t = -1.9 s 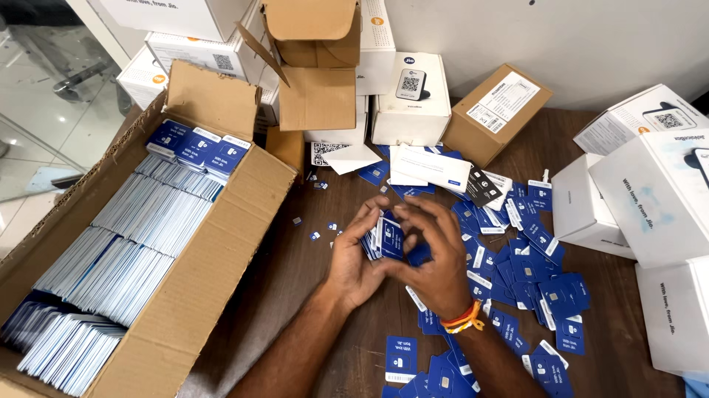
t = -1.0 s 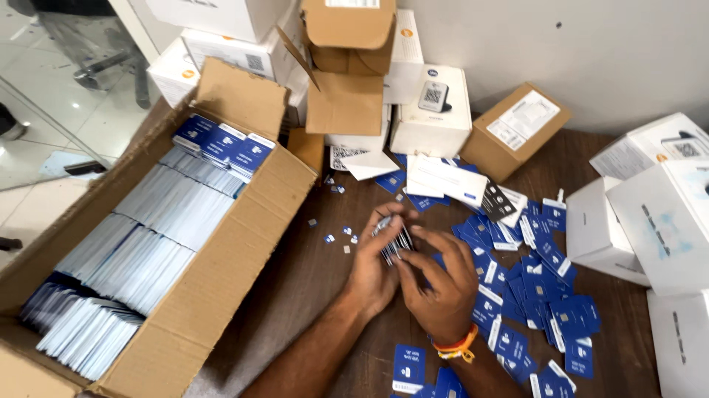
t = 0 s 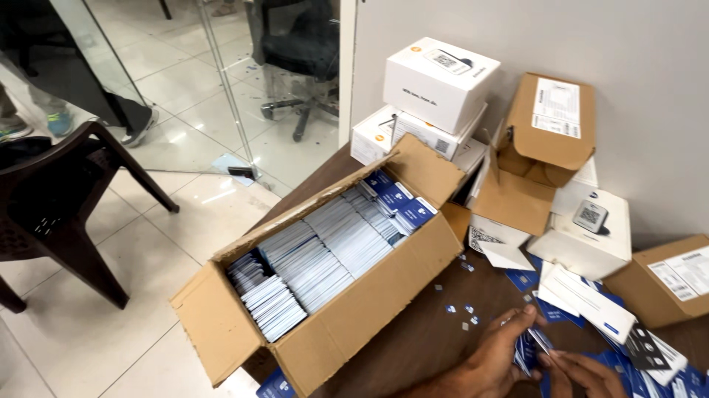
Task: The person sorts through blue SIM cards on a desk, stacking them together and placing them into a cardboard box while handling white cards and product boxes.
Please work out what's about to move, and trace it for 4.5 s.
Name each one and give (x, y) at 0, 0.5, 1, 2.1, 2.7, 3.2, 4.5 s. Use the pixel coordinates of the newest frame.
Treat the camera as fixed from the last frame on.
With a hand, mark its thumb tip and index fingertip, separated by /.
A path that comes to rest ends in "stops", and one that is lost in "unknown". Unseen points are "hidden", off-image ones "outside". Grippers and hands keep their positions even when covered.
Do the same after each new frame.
stack of blue SIM cards: (530, 348) (521, 342) (518, 349) (522, 340) (520, 338) (513, 332) (534, 358)
left hand: (529, 307)/(541, 322) (528, 307)/(538, 317) (525, 314)/(527, 321) (535, 329)/(537, 319) (533, 326)/(531, 312) (507, 294)/(518, 302) (553, 378)/(552, 321)
right hand: (554, 359)/(555, 355) (522, 355)/(529, 348) (512, 373)/(578, 327) (536, 365)/(546, 362) (533, 362)/(547, 360) (533, 362)/(548, 363) (514, 378)/(590, 323)

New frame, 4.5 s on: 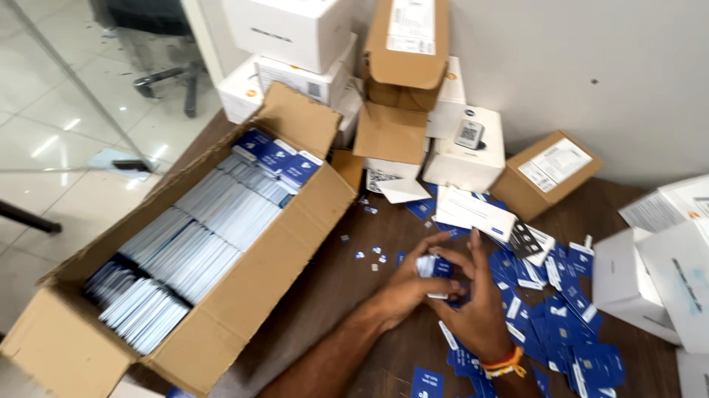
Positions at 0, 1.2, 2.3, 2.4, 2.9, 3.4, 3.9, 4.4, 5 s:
stack of blue SIM cards: (436, 274) (456, 276) (270, 196) (273, 198) (281, 203) (280, 204) (279, 201) stops
left hand: (452, 287)/(449, 237) (465, 300)/(434, 238) (268, 199)/(277, 203) (266, 199)/(275, 206) (275, 205)/(261, 182) (271, 199)/(256, 175) (261, 189)/(254, 186) (261, 221)/(258, 178) (268, 200)/(274, 147)
right hand: (422, 298)/(475, 230) (457, 292)/(460, 249) (393, 291)/(428, 233) (352, 290)/(389, 224) (302, 263)/(341, 209) (299, 261)/(336, 209) (304, 255)/(335, 210) (302, 255)/(329, 209) (308, 252)/(338, 208)

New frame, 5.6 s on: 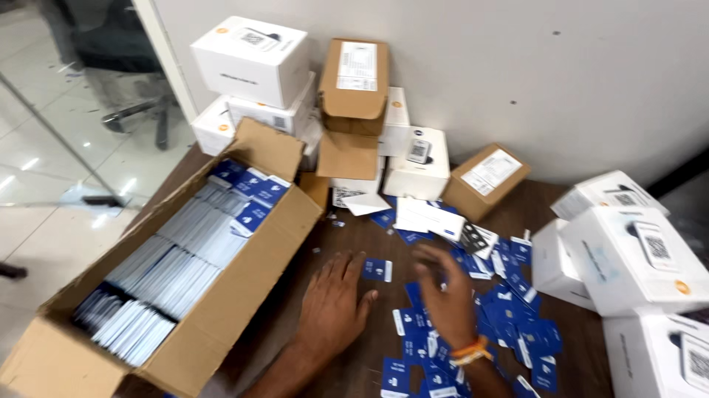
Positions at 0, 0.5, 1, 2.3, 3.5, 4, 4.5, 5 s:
white envelopes with blue logo: (430, 219) (430, 219) (433, 232) (422, 218) (417, 222) (547, 231) (560, 236) hidden
black printed card: (473, 238) (473, 238) (473, 238) (478, 233) (415, 247) (519, 238) (534, 240) hidden
left hand: (373, 292)/(359, 253) (434, 264)/(414, 228) (431, 252)/(420, 212) (412, 237)/(409, 213) (414, 246)/(412, 224) (432, 236)/(437, 227) (481, 232)/(488, 228) (479, 213)/(476, 203)
right hand: (420, 269)/(422, 250) (474, 286)/(487, 263) (459, 255)/(484, 233) (473, 255)/(502, 225) (422, 267)/(432, 237) (509, 247)/(518, 239) (529, 249)/(539, 240) (477, 255)/(473, 245)

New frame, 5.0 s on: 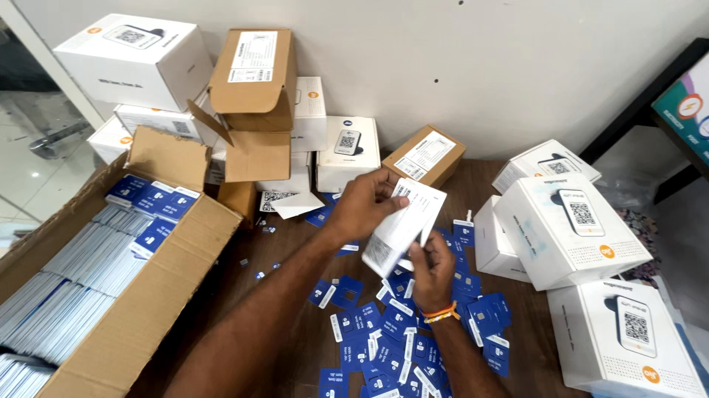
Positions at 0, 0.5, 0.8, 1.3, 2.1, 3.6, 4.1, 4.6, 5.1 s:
white card with barcode and QR code: (403, 227) (413, 228) (408, 226) (397, 225) (126, 222) (48, 255) (45, 273) stops
white card with large QR code: (275, 201) (274, 199) (292, 200) (371, 227) (140, 240) hidden hidden hidden hidden
plain white card: (297, 206) (305, 207) (315, 196) (377, 219) (139, 231) (70, 281) (66, 286) (66, 286) (52, 306)
large cardboard box of SIM cards: (89, 276) (89, 276) (89, 276) (89, 276) (89, 276) (99, 286) (84, 295) stops
left hand: (406, 200)/(404, 191) (286, 221)/(291, 201) (282, 218)/(289, 201) (371, 227)/(369, 225) (91, 251)/(98, 230) (19, 276)/(23, 232) (21, 285)/(28, 218) (28, 296)/(47, 283) (135, 253)/(133, 230)
right hand: (414, 245)/(409, 235) (416, 236)/(416, 230) (413, 237)/(415, 231) (395, 250)/(396, 231) (429, 233)/(411, 215) (426, 227)/(407, 215) (425, 227)/(405, 218) (427, 226)/(404, 220) (403, 234)/(400, 221)

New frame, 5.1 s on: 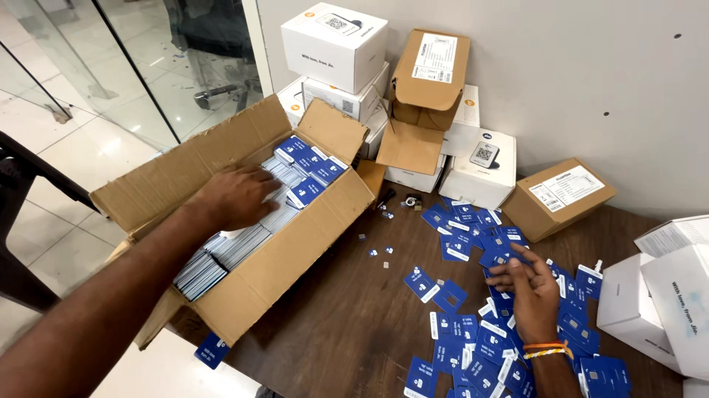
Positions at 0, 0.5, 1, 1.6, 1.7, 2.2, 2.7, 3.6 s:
plain white card: (220, 228) (206, 240) (206, 236) (210, 231) (210, 231) (210, 231) hidden hidden
pile of loose blue SIM cards: (493, 310) (493, 310) (493, 310) (493, 310) (493, 310) (505, 338) (545, 317) (604, 306)
left hand: (276, 206)/(277, 186) (246, 232)/(260, 195) (222, 248)/(261, 194) (294, 245)/(305, 213) (369, 319)/(383, 282) outside/(446, 355) (474, 315)/(479, 286) (472, 282)/(466, 271)
right hand: (514, 261)/(511, 247) (516, 260)/(510, 248) (517, 259)/(510, 248) (517, 263)/(509, 253) (523, 269)/(517, 257) outside/(480, 336) (487, 316)/(491, 299) (500, 302)/(522, 281)

